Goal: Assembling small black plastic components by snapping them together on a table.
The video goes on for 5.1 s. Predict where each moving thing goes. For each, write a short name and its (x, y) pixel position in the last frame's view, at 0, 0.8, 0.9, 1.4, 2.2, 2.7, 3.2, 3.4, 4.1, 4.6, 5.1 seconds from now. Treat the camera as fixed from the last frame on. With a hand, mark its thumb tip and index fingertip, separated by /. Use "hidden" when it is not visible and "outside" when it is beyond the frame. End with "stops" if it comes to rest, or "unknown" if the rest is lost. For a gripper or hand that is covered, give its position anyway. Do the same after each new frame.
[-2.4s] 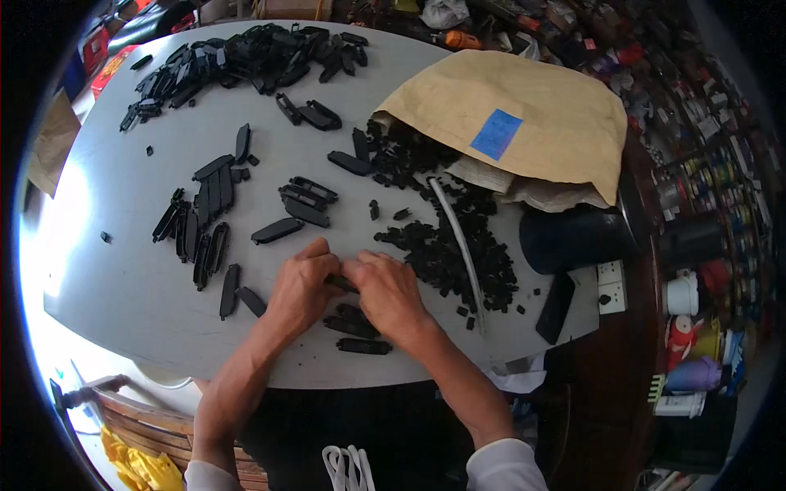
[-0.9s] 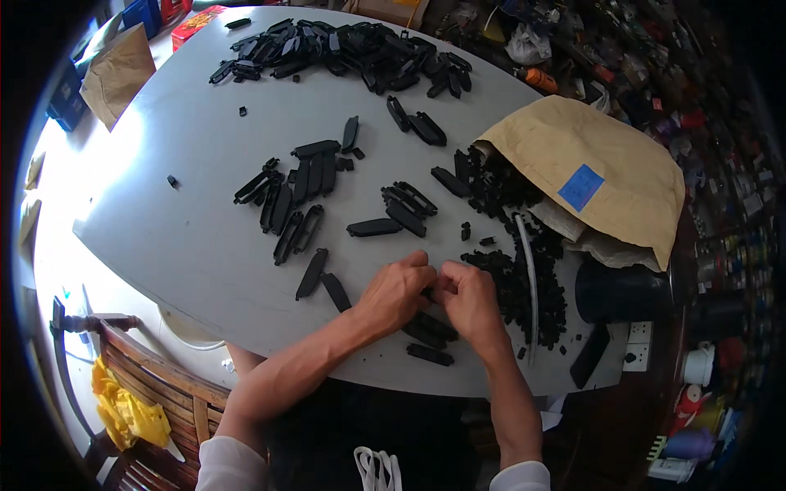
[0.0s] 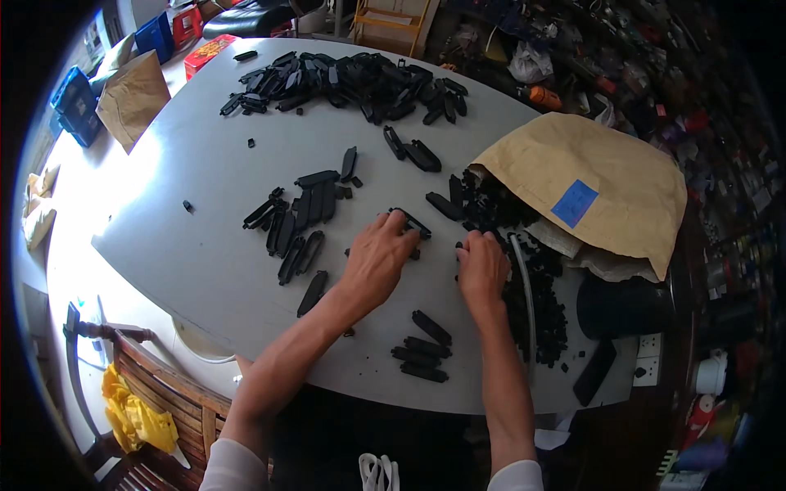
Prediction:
black oblong plastic shell: (408, 250) (428, 289) (432, 292) (428, 293) (424, 304) (434, 304) (433, 305) (435, 306) (421, 299) (426, 302) (430, 323)
left hand: (402, 255)/(412, 246) (412, 290)/(422, 275) (413, 298)/(423, 281) (417, 300)/(426, 284) (412, 310)/(423, 298) (411, 304)/(423, 289) (411, 309)/(423, 291) (411, 306)/(419, 291) (418, 306)/(418, 295) (416, 307)/(420, 295) (392, 313)/(407, 307)
right hand: (463, 254)/(472, 251) (455, 308)/(458, 296) (452, 301)/(452, 288) (443, 298)/(440, 288) (439, 303)/(440, 299) (457, 310)/(461, 307) (517, 371)/(519, 372) (516, 356)/(517, 355) (432, 294)/(435, 298) (430, 298)/(445, 294) (510, 316)/(516, 317)

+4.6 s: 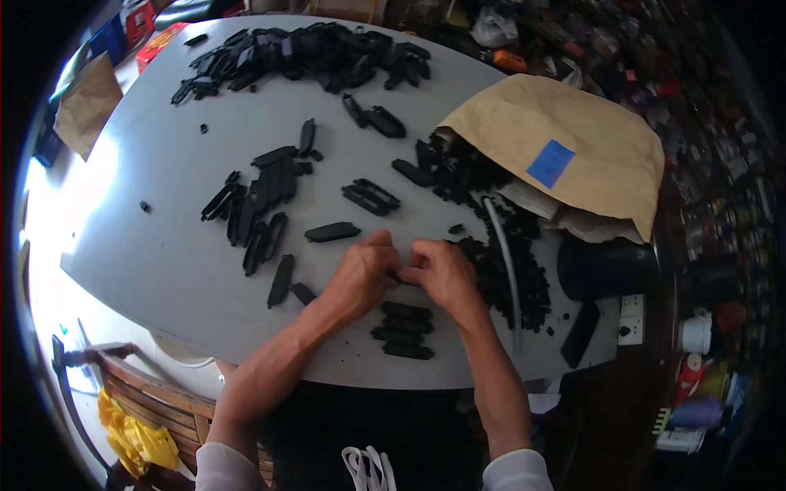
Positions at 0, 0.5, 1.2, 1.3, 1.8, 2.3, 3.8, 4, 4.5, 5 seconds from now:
black oblong plastic shell: (400, 277) (407, 302) stops
black oblong plastic shell: (333, 232) (333, 232) (371, 240) (386, 234) (403, 260) (392, 261) (399, 271) stops
left hand: (390, 283)/(393, 270) (366, 292)/(381, 284) (360, 244)/(361, 230) (374, 247)/(375, 231) (393, 267)/(397, 251) (377, 265)/(378, 251) (376, 276)/(385, 259) stops
right hand: (404, 272)/(420, 267) (489, 283)/(495, 284) (485, 278)/(489, 266) (484, 275)/(488, 262) (449, 270)/(447, 255) (444, 267)/(436, 257) (466, 280)/(468, 277) (488, 290)/(491, 285) (494, 283)/(497, 282) (479, 267)/(483, 267)

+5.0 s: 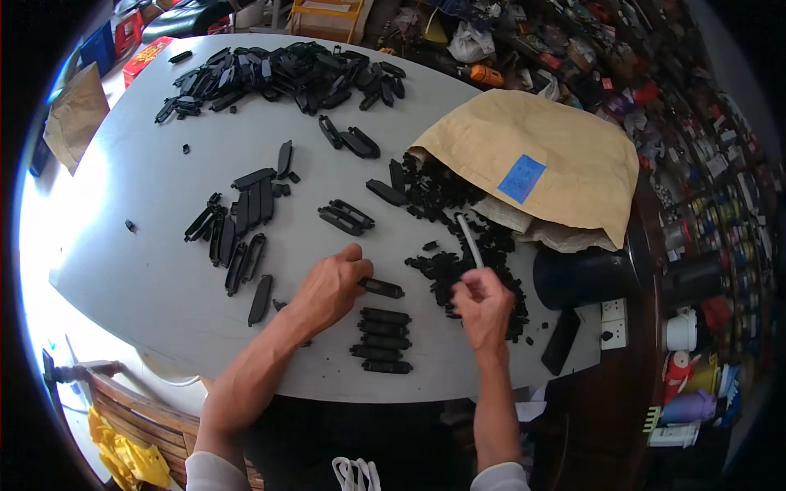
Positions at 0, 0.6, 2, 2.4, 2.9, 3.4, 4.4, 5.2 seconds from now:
black oblong plastic shell: (382, 287) (371, 282) (371, 311) (378, 313) stops
black oblong plastic shell: (340, 221) (340, 221) (347, 224) (351, 242) (373, 249) (371, 266) (370, 279) (378, 278)
left hand: (359, 292)/(364, 278) (367, 287)/(364, 275) (324, 235)/(338, 219) (332, 244)/(345, 229) (365, 271)/(370, 248) (354, 274)/(356, 259) (358, 285)/(361, 274) (358, 284)/(365, 268)
right hand: (457, 283)/(461, 282) (382, 274)/(382, 276) (375, 300)/(385, 294) (431, 264)/(433, 252) (416, 270)/(412, 258) (400, 272)/(405, 260) (383, 271)/(387, 270) (468, 327)/(474, 322)

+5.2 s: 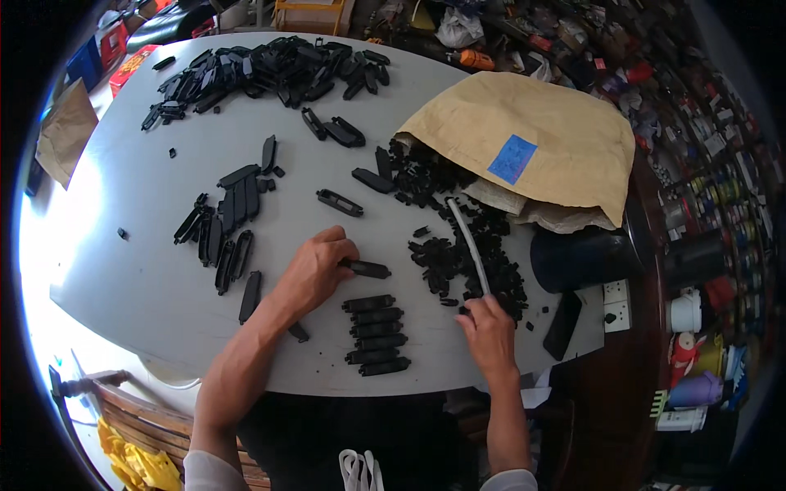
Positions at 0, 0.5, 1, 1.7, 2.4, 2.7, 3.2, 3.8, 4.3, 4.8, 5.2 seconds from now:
black oblong plastic shell: (366, 269) (366, 271) (352, 267) (365, 273) (370, 288) stops
black oblong plastic shell: (340, 203) (340, 203) (340, 203) (340, 203) (340, 203) (347, 219) (341, 228) (352, 224) (352, 246) (355, 249) (357, 251)
small black plastic clip: hidden hidden hidden hidden hidden hidden hidden (421, 277) (374, 245) hidden hidden
left hand: (347, 277)/(353, 259) (346, 275)/(347, 260) (352, 276)/(350, 262) (349, 280)/(350, 268) (325, 241)/(339, 224) (337, 218)/(347, 205) (331, 209)/(358, 186) (335, 234)/(340, 222) (338, 253)/(338, 239) (335, 249)/(339, 244) (336, 250)/(339, 248)
right hand: (462, 314)/(468, 309) (466, 310)/(462, 307) (363, 256)/(368, 260) (365, 270)/(380, 258) (450, 312)/(451, 301) (444, 315)/(445, 310) (448, 312)/(451, 295) (418, 286)/(421, 274) (369, 249)/(367, 235) (367, 252)/(365, 241) (374, 251)/(370, 242)

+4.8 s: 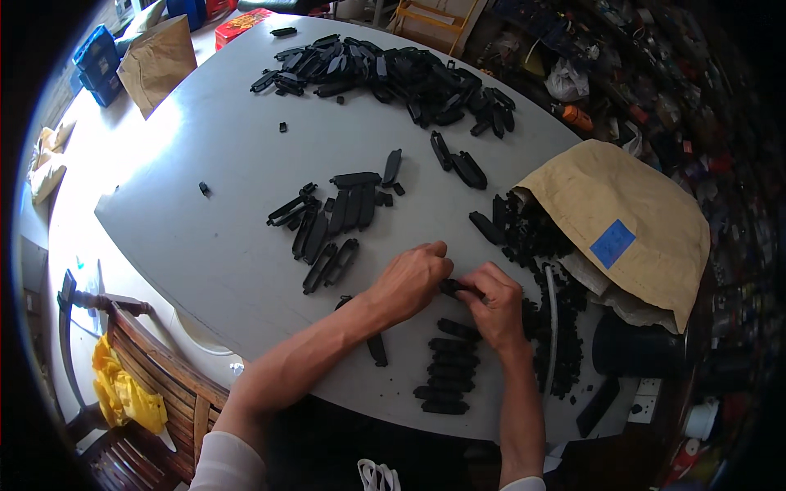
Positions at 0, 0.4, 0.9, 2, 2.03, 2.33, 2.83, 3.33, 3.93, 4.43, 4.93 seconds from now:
black oblong plastic shell: (452, 287) (454, 290) (452, 291) (450, 295) (451, 296) (451, 296) (452, 291) (453, 294) (446, 289) (449, 293) (450, 318)
left hand: (431, 280)/(437, 277) (432, 282)/(436, 280) (433, 281)/(434, 283) (430, 285)/(434, 285) (431, 285)/(436, 285) (430, 289)/(436, 282) (427, 289)/(437, 277) (431, 290)/(436, 279) (435, 290)/(440, 280) (435, 293)/(437, 284) (410, 232)/(429, 218)
right hand: (462, 293)/(465, 283) (468, 294)/(470, 285) (466, 296)/(469, 288) (462, 293)/(470, 288) (462, 293)/(469, 288) (475, 288)/(475, 283) (496, 301)/(504, 294) (470, 290)/(477, 292) (449, 286)/(455, 284) (450, 294)/(469, 285) (496, 286)/(499, 287)

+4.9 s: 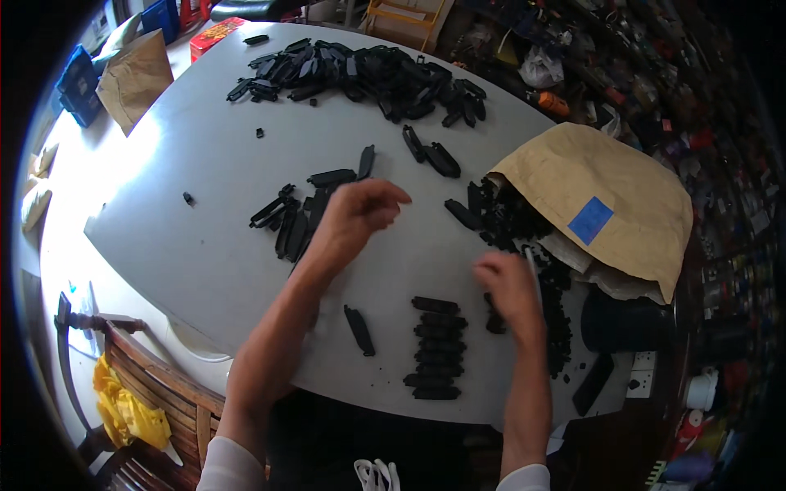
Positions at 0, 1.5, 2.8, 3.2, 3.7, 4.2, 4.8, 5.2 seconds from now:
black oblong plastic shell: (359, 331) (447, 243) (430, 264) (435, 274) (434, 270) (446, 276) stops
left hand: (389, 224)/(406, 208) (430, 246)/(436, 233) (422, 270)/(428, 260) (423, 275)/(431, 265) stops
right hand: (479, 271)/(482, 272) (469, 275)/(475, 263) (451, 272)/(450, 274) (449, 274)/(452, 274) (445, 275)/(440, 269) (533, 348)/(537, 345) (526, 318)/(528, 303) (512, 299)/(513, 295)

